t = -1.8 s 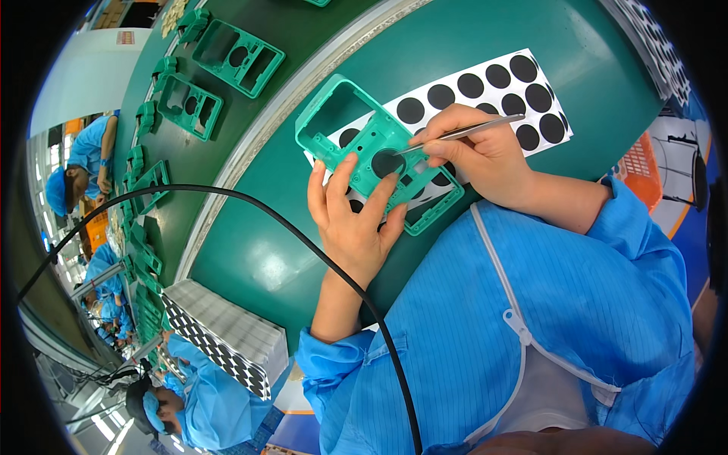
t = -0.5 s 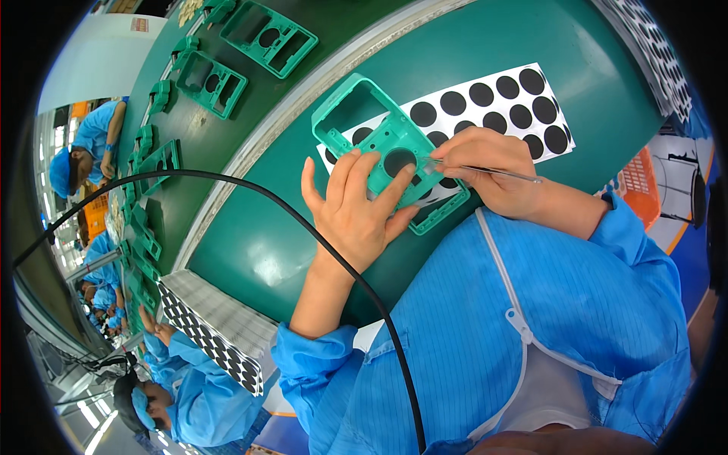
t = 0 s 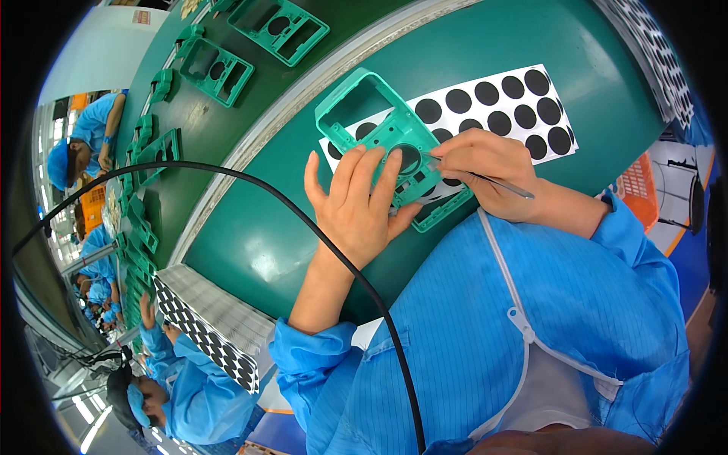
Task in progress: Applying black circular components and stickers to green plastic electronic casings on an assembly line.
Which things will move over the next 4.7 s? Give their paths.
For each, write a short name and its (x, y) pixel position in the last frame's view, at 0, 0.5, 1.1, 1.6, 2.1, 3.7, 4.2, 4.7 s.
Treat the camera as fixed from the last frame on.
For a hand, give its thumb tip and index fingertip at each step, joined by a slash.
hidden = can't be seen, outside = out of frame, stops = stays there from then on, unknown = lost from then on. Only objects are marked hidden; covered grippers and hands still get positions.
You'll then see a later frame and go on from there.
metal tweezers: (483, 177) (483, 189) (471, 198) (453, 198) (596, 94) (581, 108) (578, 71) (429, 102)
sheet of black round stickers: (461, 125) (461, 125) (461, 125) (461, 125) (461, 125) (423, 145) (422, 151) (386, 163)
green plastic casing: (392, 149) (393, 149) (392, 147) (385, 146) (202, 124) (205, 113) stops
thin black adhesive ring: hidden hidden hidden hidden hidden (535, 150) (526, 81) (385, 143)
left hand: (408, 206)/(401, 157) (408, 202)/(406, 153) (402, 197)/(359, 152) (389, 190)/(358, 150) (191, 140)/(175, 132) (520, 168)/(501, 114) (372, 134)/(326, 106) (246, 290)/(231, 292)
right hand: (448, 169)/(444, 165) (454, 172)/(445, 171) (451, 186)/(437, 186) (442, 189)/(425, 188) (575, 86)/(569, 75) (564, 115)/(562, 120) (577, 69)/(572, 68) (420, 100)/(420, 101)

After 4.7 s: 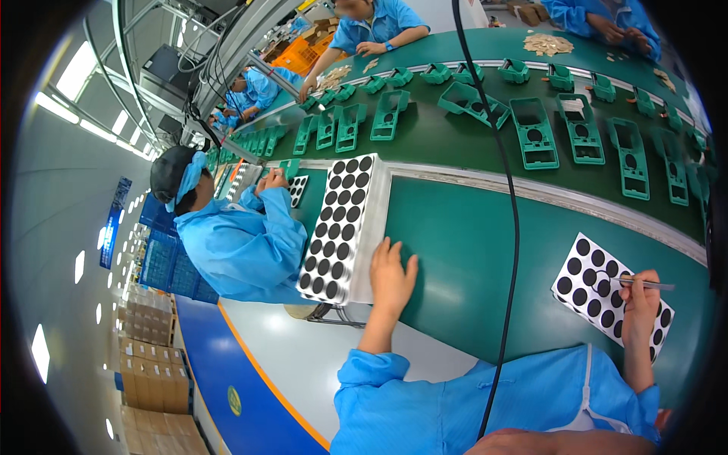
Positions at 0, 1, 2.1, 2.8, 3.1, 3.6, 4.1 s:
metal tweezers: (639, 283) (638, 287) (625, 276) (580, 274) (567, 275) (563, 274) (560, 273)
green plastic casing: (349, 127) (348, 133) (437, 159) (517, 254) (520, 251) (522, 249) (529, 254)
thin black adhesive ring: (603, 281) (611, 285) (593, 272) (527, 267) (519, 264) stops
left hand: (413, 257)/(398, 243) (370, 134)/(357, 139) (433, 207)/(443, 194) (494, 289)/(498, 254) (501, 290)/(509, 254) (498, 289)/(508, 252) (494, 288)/(504, 257)
right hand: (638, 278)/(637, 279) (643, 280)/(641, 282) (626, 273)/(626, 274) (569, 270)/(567, 268) (556, 270)/(554, 268) (549, 269)/(547, 269) (544, 269)/(541, 266)

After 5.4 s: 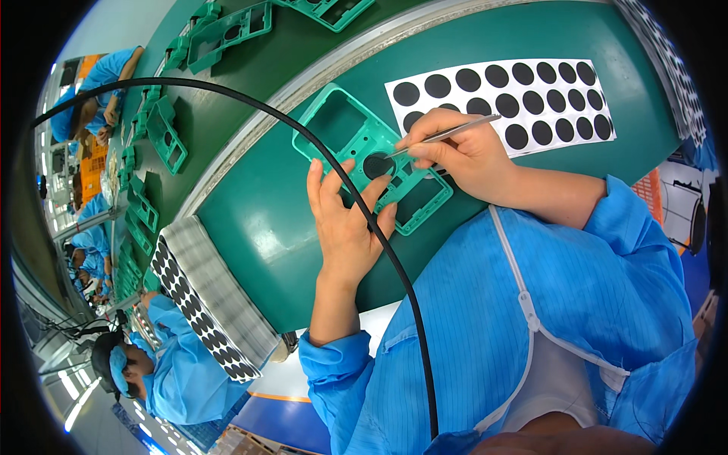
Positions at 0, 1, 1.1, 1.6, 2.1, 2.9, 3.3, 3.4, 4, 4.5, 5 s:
metal tweezers: (444, 134) (464, 166) (465, 167) (467, 167) (463, 175) (445, 180) (464, 163) (527, 136) (602, 122) (589, 84) (602, 92)
sheet of black round stickers: (510, 106) (510, 106) (510, 106) (510, 106) (510, 106) (510, 106) (510, 106) (510, 106) (510, 106) (510, 106) (485, 99)
green plastic casing: (372, 159) (374, 158) (374, 158) (376, 158) (376, 158) (370, 155) (353, 144) (281, 114) (228, 71) stops
green plastic casing: (230, 34) (230, 34) (230, 34) (230, 34) (230, 34) (230, 34) (230, 34) (230, 34) (261, 12) (281, 17) (281, 17)
thin black adhesive ring: (379, 166) (384, 165) (384, 164) (385, 163) (387, 163) (382, 163) (358, 151) (286, 114) (220, 86) hidden hidden
left hand: (386, 206)/(384, 181) (389, 208)/(389, 175) (389, 207)/(389, 175) (392, 205)/(393, 175) (390, 204)/(384, 167) (368, 183)/(341, 159) (331, 169)/(313, 143) (270, 139)/(251, 125) (316, 7)/(302, 2) (333, 40)/(325, 37) (554, 153)/(559, 113)
right hand: (414, 149)/(412, 153) (422, 167)/(414, 160) (425, 170)/(417, 164) (427, 170)/(423, 164) (430, 173)/(425, 169) (417, 169)/(405, 170) (428, 161)/(417, 155) (482, 134)/(476, 125) (588, 112)/(583, 103) (572, 77)/(563, 72) (588, 91)/(584, 91)

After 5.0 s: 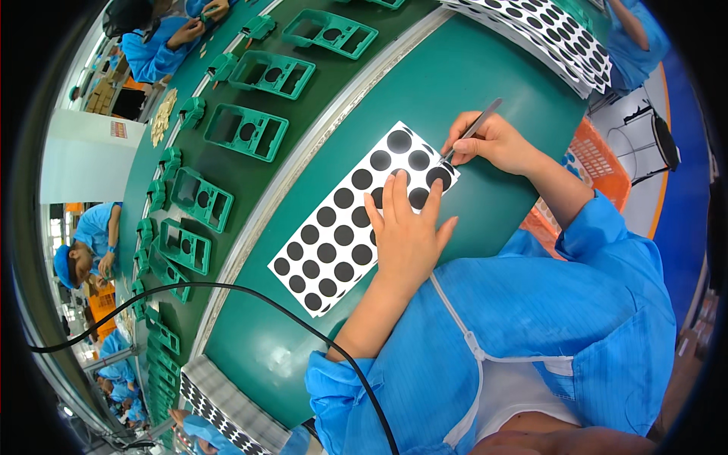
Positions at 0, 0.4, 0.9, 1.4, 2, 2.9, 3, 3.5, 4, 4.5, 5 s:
metal tweezers: (471, 131) (468, 138) (466, 144) (464, 143) (456, 131) (347, 200) (350, 200) (340, 208) (328, 213) (312, 232) (325, 284)
sheet of black round stickers: (359, 217) (359, 218) (356, 220) (353, 223) (345, 233) (338, 241) (338, 241) (338, 241) (338, 241) (329, 258) (309, 278)
green plastic casing: hidden hidden hidden hidden hidden (165, 352) (165, 352) (166, 345) (165, 338) (275, 348) (287, 336)
thin black adhesive ring: (439, 177) (439, 177) (437, 187) (435, 192) (382, 224) (322, 259) (329, 255) (321, 258) (314, 272) (307, 287) (297, 334)
left hand: (450, 220)/(437, 183) (446, 218)/(435, 184) (439, 219)/(430, 189) (435, 219)/(431, 193) (418, 218)/(370, 188) (191, 333)/(183, 342) (188, 340)/(180, 349) (182, 337)/(176, 357) (191, 321)/(182, 339) (341, 342)/(291, 341) (320, 339)/(285, 333)
right hand: (455, 142)/(454, 143) (453, 146)/(453, 148) (451, 158)/(452, 158) (449, 157)/(450, 162) (455, 129)/(455, 131) (338, 204)/(341, 201) (341, 203)/(345, 201) (332, 205)/(339, 202) (324, 217)/(327, 214) (299, 227)/(311, 227) (316, 294)/(314, 294)

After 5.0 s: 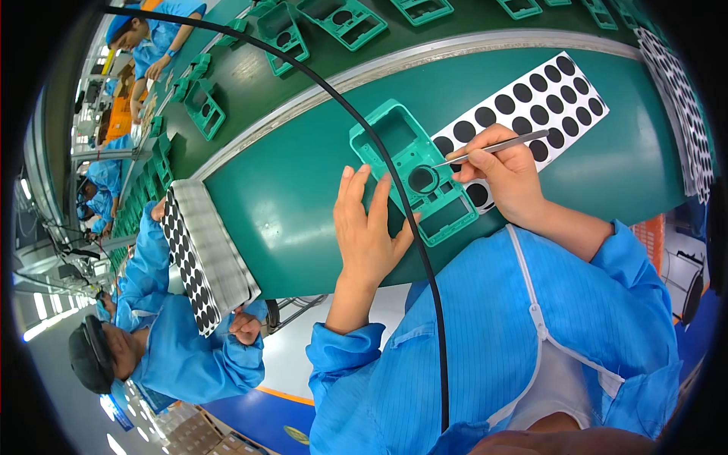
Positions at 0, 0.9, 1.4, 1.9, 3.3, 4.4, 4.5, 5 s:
metal tweezers: (494, 148) (478, 160) (477, 161) (478, 161) (478, 159) (487, 176) (484, 183) (463, 208)
green plastic casing: (414, 172) (411, 165) (411, 164) (412, 163) (415, 159) (414, 155) (413, 157) (405, 159)
left hand: (409, 212)/(384, 175) (407, 216)/(391, 180) (405, 216)/(400, 185) (408, 216)/(408, 192) (411, 214)/(421, 189) (409, 210)/(424, 182) (410, 211)/(424, 183) (405, 208)/(406, 166)
right hand: (473, 151)/(469, 150) (456, 166)/(446, 167) (456, 167)/(440, 166) (456, 167)/(442, 166) (453, 166)/(446, 164) (457, 174)/(452, 170) (457, 178)/(452, 174) (453, 200)/(441, 187)

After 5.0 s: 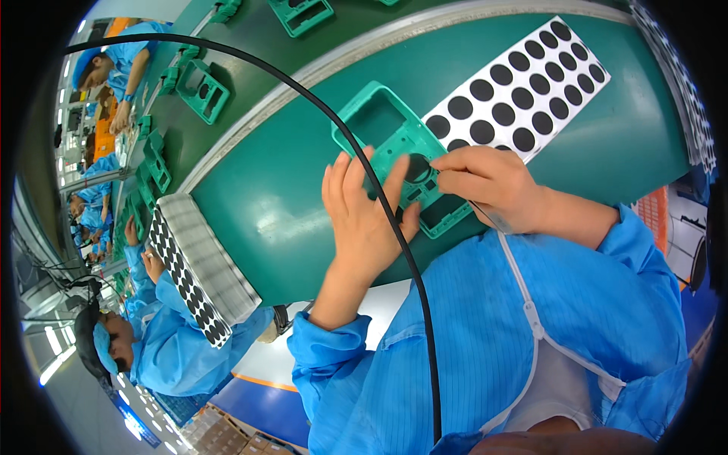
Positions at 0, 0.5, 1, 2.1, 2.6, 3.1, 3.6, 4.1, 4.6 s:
metal tweezers: (473, 205) (603, 106) (582, 86) (605, 72) (605, 71) (604, 73) (603, 75) (609, 73) (613, 69)
sheet of black round stickers: (513, 105) (513, 105) (506, 76) (479, 90) (472, 92) (464, 101) (464, 93) (481, 101) (466, 99)
green plastic casing: (406, 160) (280, 81) (257, 36) stops
thin black adhesive ring: (415, 168) (285, 83) hidden hidden hidden hidden hidden hidden hidden
thin black adhesive ring: hidden hidden hidden (559, 78) (556, 77) (571, 76) (581, 75) (575, 71) (566, 65)
left hand: (409, 205)/(406, 161) (263, 106)/(251, 89) (416, 100)/(405, 54) (565, 121)/(558, 79) (560, 118)/(553, 78) (557, 126)/(535, 69) (457, 120)/(426, 70) (403, 138)/(348, 103) (389, 148)/(344, 112)
right hand: (462, 194)/(448, 183) (581, 100)/(582, 93) (562, 84)/(555, 77) (587, 66)/(584, 71) (587, 66)/(584, 69) (594, 86)/(598, 97) (616, 75)/(609, 71) (622, 76)/(615, 71) (613, 68)/(607, 65)

